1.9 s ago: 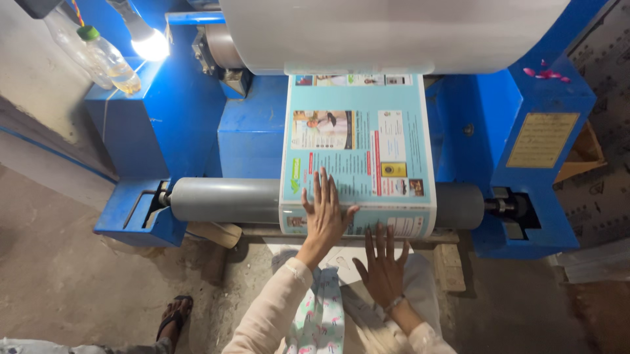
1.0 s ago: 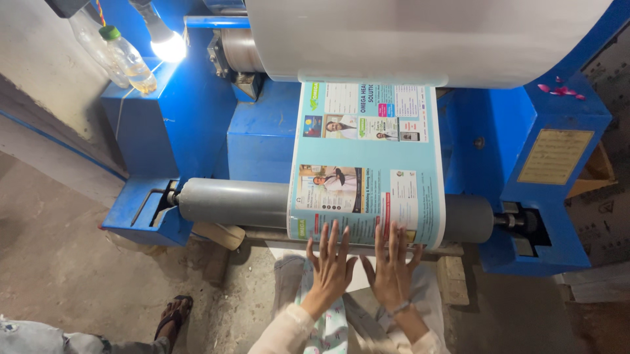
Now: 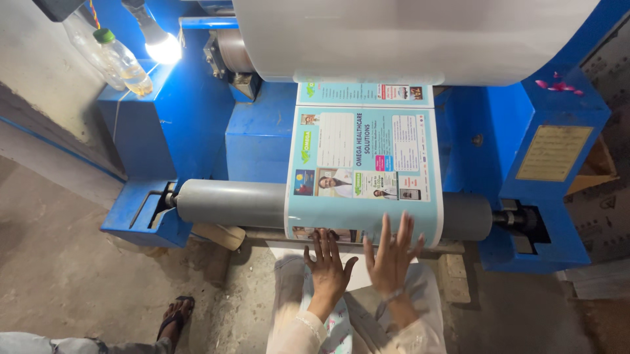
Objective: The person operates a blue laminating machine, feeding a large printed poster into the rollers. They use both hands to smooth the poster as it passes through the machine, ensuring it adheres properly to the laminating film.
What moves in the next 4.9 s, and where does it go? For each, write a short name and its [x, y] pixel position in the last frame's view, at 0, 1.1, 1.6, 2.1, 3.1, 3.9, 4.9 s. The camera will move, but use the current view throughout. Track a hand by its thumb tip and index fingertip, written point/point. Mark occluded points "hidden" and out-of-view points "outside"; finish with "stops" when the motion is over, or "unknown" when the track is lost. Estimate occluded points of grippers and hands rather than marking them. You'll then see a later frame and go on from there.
left hand: [355, 259]/[329, 234] [365, 209]/[338, 183] [363, 187]/[333, 158] [361, 208]/[336, 180] [356, 197]/[335, 171] [354, 198]/[337, 171] [310, 172]/[285, 152]
right hand: [365, 239]/[388, 215] [368, 185]/[392, 158] [357, 213]/[376, 186] [366, 206]/[388, 176] [361, 204]/[379, 175] [379, 186]/[396, 160] [416, 182]/[443, 160]

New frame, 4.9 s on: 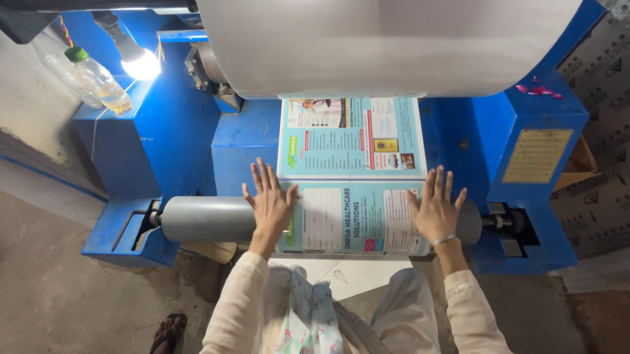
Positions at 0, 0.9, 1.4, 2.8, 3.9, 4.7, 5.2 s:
long grey roller: [321, 221] [323, 221] [325, 221] [325, 223] [325, 225] [326, 221] [332, 215]
left hand: [298, 184]/[271, 164] [327, 214]/[313, 185] [308, 179]/[285, 157] [348, 220]/[331, 187] [283, 212]/[255, 191] [328, 228]/[301, 198] [304, 196]/[279, 175]
right hand: [404, 190]/[429, 167] [387, 215]/[396, 186] [378, 186]/[392, 160] [349, 210]/[354, 181] [408, 218]/[425, 192] [382, 232]/[394, 205] [410, 202]/[426, 180]

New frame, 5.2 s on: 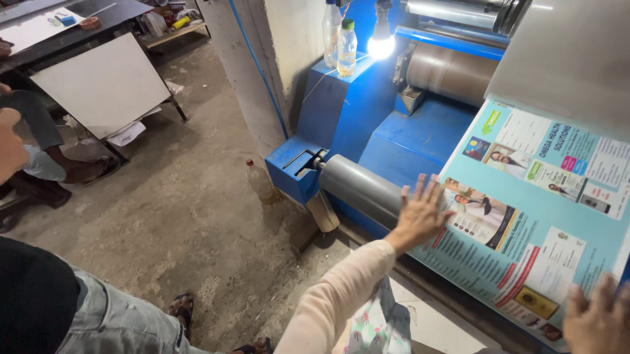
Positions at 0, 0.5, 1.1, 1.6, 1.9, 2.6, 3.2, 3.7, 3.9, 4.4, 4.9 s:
light blue printed poster strip: [532, 214] [527, 218] [524, 216] [519, 219] [528, 218] [522, 219] [526, 212] [525, 213] [532, 218] [524, 215] [521, 213]
left hand: [454, 210]/[439, 180] [494, 267]/[489, 227] [477, 274]/[488, 245] [431, 201]/[415, 174] [477, 267]/[479, 233] [447, 249]/[438, 211] [432, 208]/[416, 180] [477, 230]/[473, 195] [435, 208]/[422, 178] [475, 274]/[478, 242] [498, 246]/[487, 206]
right hand: [576, 284]/[614, 275] [492, 263]/[522, 237] [480, 271]/[501, 246] [565, 279]/[605, 266] [483, 269]/[508, 244] [505, 279]/[534, 258] [570, 291]/[608, 289] [530, 267]/[553, 257] [586, 299]/[627, 299] [481, 272]/[503, 251] [461, 300]/[480, 280]

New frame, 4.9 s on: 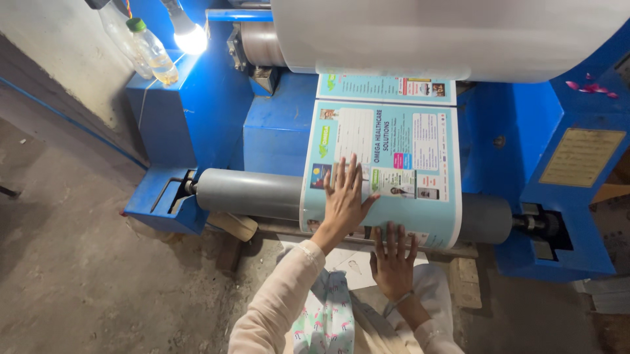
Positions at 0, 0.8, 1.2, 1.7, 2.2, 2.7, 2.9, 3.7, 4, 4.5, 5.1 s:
left hand: [378, 196]/[357, 166] [365, 262]/[351, 230] [379, 216]/[371, 189] [320, 191]/[302, 170] [339, 173]/[327, 152] [376, 211]/[366, 181] [354, 187]/[336, 160] [322, 177]/[300, 157] [346, 215]/[339, 186] [316, 177]/[298, 157] [354, 180]/[340, 157]
right hand: [372, 253]/[377, 230] [399, 216]/[414, 188] [380, 217]/[385, 190] [431, 202]/[455, 181] [406, 190]/[421, 166] [373, 211]/[387, 182] [399, 194]/[421, 170] [410, 196]/[433, 175] [391, 218]/[408, 192] [423, 196]/[444, 173] [388, 186]/[404, 161]

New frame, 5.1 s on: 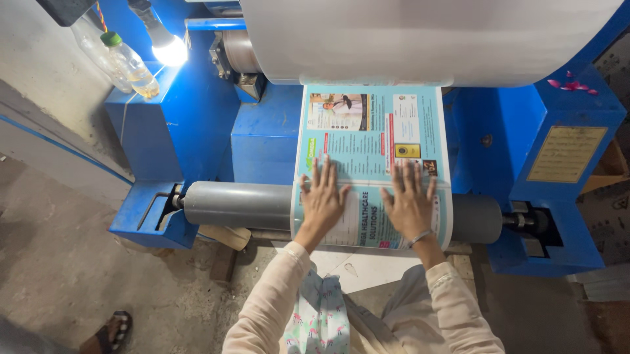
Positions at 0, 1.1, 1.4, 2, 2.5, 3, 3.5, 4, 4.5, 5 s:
left hand: [347, 186]/[331, 163] [366, 194]/[360, 169] [368, 193]/[359, 169] [313, 179]/[295, 159] [361, 195]/[346, 171] [359, 180]/[342, 156] [353, 191]/[342, 165] [361, 191]/[356, 169] [359, 191]/[363, 167] [342, 183]/[323, 162]
right hand: [382, 190]/[396, 164] [368, 197]/[374, 169] [368, 197]/[372, 168] [417, 187]/[440, 164] [365, 200]/[372, 170] [371, 186]/[384, 159] [372, 194]/[383, 168] [365, 196]/[370, 174] [376, 189]/[374, 169] [389, 184]/[401, 160]

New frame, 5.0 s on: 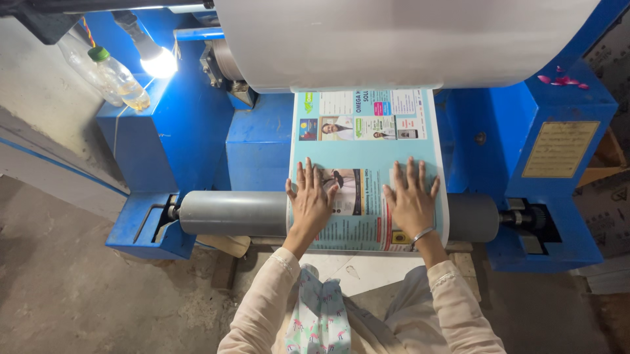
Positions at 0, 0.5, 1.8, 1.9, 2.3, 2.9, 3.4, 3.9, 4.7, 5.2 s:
left hand: [336, 187]/[317, 167] [342, 200]/[321, 174] [359, 208]/[337, 174] [340, 197]/[314, 168] [365, 219]/[344, 184] [349, 223]/[328, 192] [384, 238]/[365, 202] [305, 209]/[282, 189] [408, 224]/[388, 189] [282, 204]/[256, 190]
right hand: [383, 186]/[395, 161] [385, 194]/[392, 168] [364, 206]/[369, 178] [382, 198]/[392, 170] [356, 222]/[358, 191] [342, 222]/[341, 192] [447, 209]/[479, 191] [326, 245]/[337, 214] [462, 235]/[496, 214] [330, 227]/[344, 195]

